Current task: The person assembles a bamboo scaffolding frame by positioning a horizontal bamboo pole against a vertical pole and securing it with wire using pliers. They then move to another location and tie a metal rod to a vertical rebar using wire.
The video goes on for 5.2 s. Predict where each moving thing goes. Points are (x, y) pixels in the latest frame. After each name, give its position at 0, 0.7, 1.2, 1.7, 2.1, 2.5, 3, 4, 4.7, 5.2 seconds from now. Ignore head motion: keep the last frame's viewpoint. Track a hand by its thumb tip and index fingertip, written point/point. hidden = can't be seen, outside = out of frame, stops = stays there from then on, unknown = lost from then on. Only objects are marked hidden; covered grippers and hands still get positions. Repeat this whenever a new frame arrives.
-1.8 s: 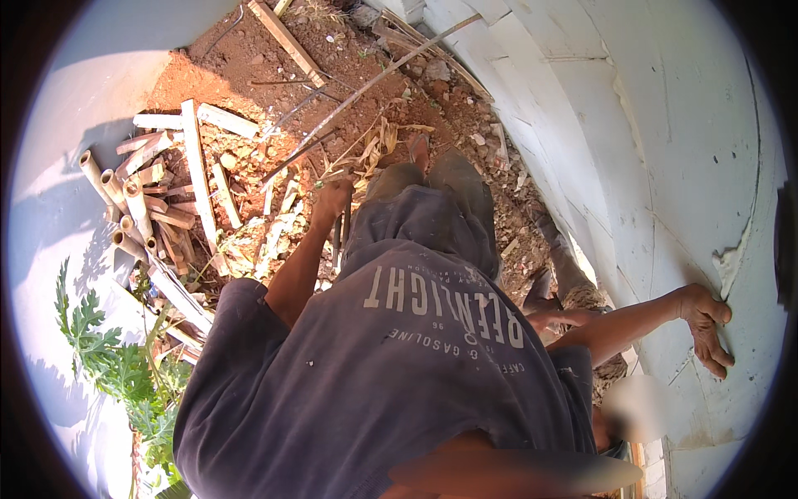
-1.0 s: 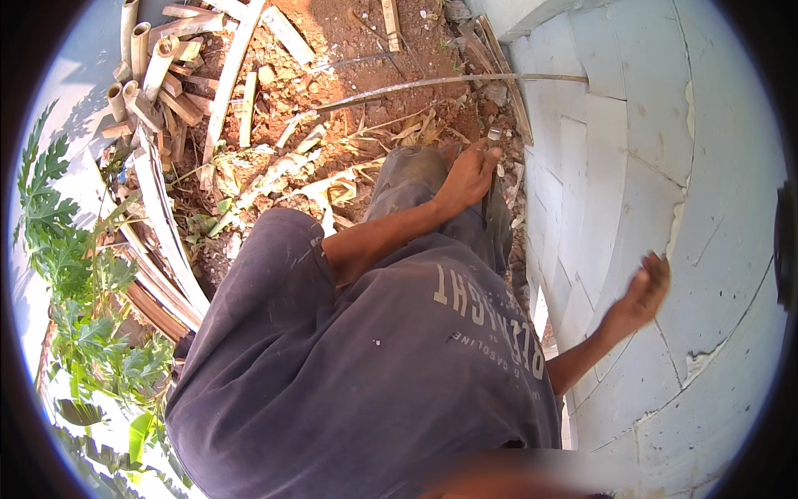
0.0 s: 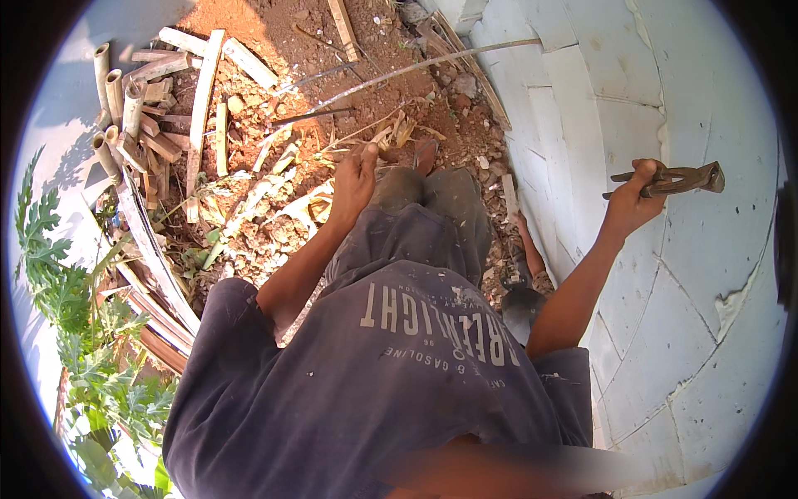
metal pincer pliers: (671, 181) (645, 125) (652, 124) (674, 150) (502, 114) (408, 80) (370, 95) (358, 98) (355, 115) hidden
long grey metal rod: (409, 69) (409, 69) (409, 69) (409, 69) (409, 69) (409, 69) (366, 72) (394, 54) (356, 61) (355, 61)
left hand: (373, 145)/(374, 155) (340, 199)/(343, 222) (347, 212)/(347, 227) (308, 163)/(315, 170) (296, 132)/(307, 130) (294, 121)/(300, 118) (283, 118)/(287, 117) (278, 111)/(282, 109) (284, 104)/(288, 99) (279, 103)/(284, 103)
right hand: (648, 160)/(640, 162) (630, 140)/(640, 141) (634, 135)/(639, 142) (651, 154)/(662, 159) (497, 125)/(504, 124) (417, 88)/(417, 74) (381, 103)/(379, 95) (374, 108)/(371, 104) (366, 91)/(363, 87) (312, 120)/(307, 118)

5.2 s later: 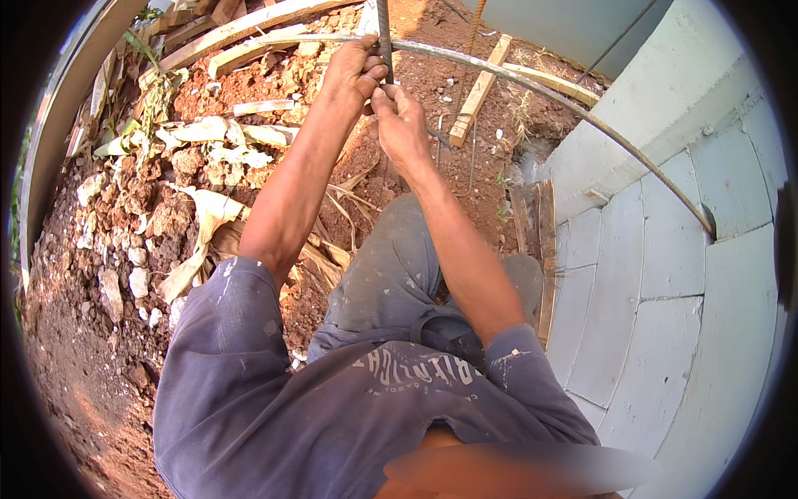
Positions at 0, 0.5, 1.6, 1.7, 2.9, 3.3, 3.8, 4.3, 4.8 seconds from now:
long grey metal rod: (517, 79) (511, 76) (511, 74) (503, 71) (487, 62) stops
left hand: (372, 35)/(378, 40) (363, 32)/(372, 44) (423, 52)/(407, 43) (430, 48)/(409, 40) (388, 66)/(372, 46) (383, 76)/(371, 46) (386, 69)/(377, 46) (392, 52)/(394, 57) (402, 45)/(409, 30)
right hand: (378, 94)/(372, 94) (475, 102)/(467, 81) (409, 48)/(406, 35) (412, 48)/(408, 34) (410, 51)/(409, 41) (408, 47)/(404, 34) (399, 52)/(406, 43) stops

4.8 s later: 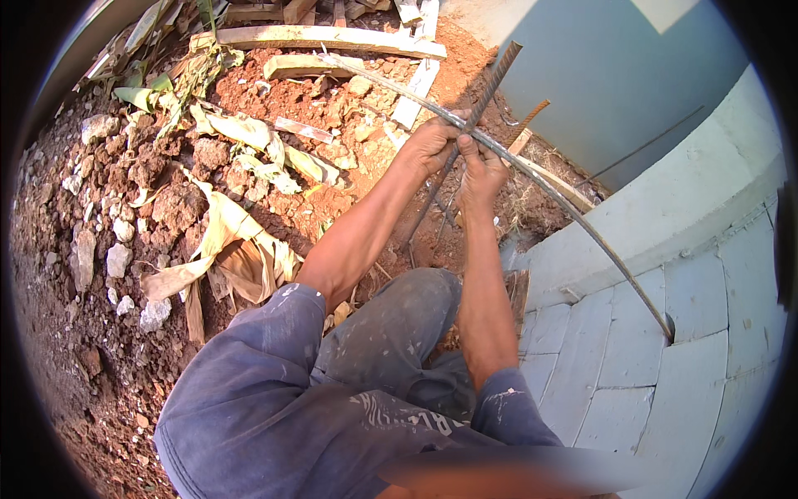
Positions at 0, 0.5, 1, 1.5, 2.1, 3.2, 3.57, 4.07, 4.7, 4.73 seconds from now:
metal pincer pliers: hidden hidden hidden hidden hidden (410, 258) (410, 258) (407, 257) (488, 261) (491, 260)
long grey metal rod: (521, 165) (526, 170) (535, 178) (533, 175) (534, 178) (465, 119) (481, 133) (524, 186) (554, 202) (557, 201)
thin tie wire: hidden hidden (456, 207) (473, 243) (452, 160) (392, 182) (365, 190) (419, 194) (418, 202) (423, 200)
left hand: (467, 129)/(476, 117) (462, 105)/(470, 112) (456, 123)/(466, 119) (463, 129)/(467, 121) (465, 131)/(467, 130) (428, 93)/(452, 106) (431, 106)/(435, 108) (436, 118)/(446, 133) (442, 110)/(440, 125) (445, 109)/(443, 123)
right hand: (464, 136)/(467, 130) (465, 136)/(466, 133) (465, 148)/(462, 143) (470, 155)/(465, 155) (450, 171)/(449, 162) (511, 262)/(500, 262) (407, 292)/(415, 288) (400, 280)/(406, 273) (471, 279)/(477, 275) (473, 274)/(477, 269)

